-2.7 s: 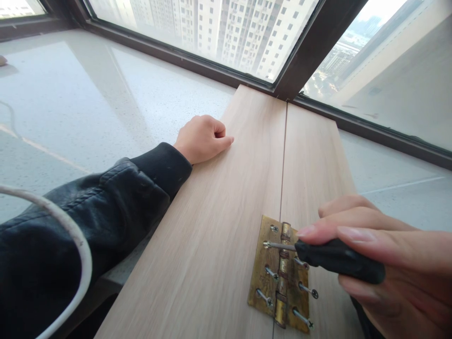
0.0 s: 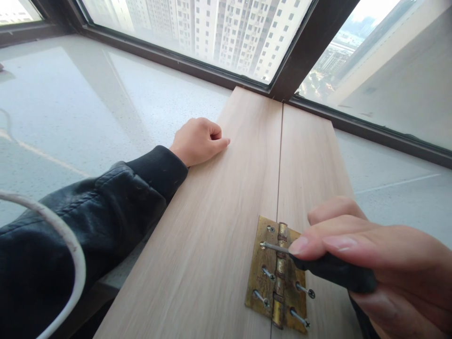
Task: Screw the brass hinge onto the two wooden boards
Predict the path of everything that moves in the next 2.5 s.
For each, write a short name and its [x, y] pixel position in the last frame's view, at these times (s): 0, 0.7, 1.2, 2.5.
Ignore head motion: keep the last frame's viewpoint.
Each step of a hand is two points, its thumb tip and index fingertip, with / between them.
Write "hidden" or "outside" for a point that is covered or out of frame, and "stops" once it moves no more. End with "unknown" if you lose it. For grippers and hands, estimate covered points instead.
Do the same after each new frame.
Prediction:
right hand: [361, 285]/[331, 240] [359, 301]/[317, 248] unknown

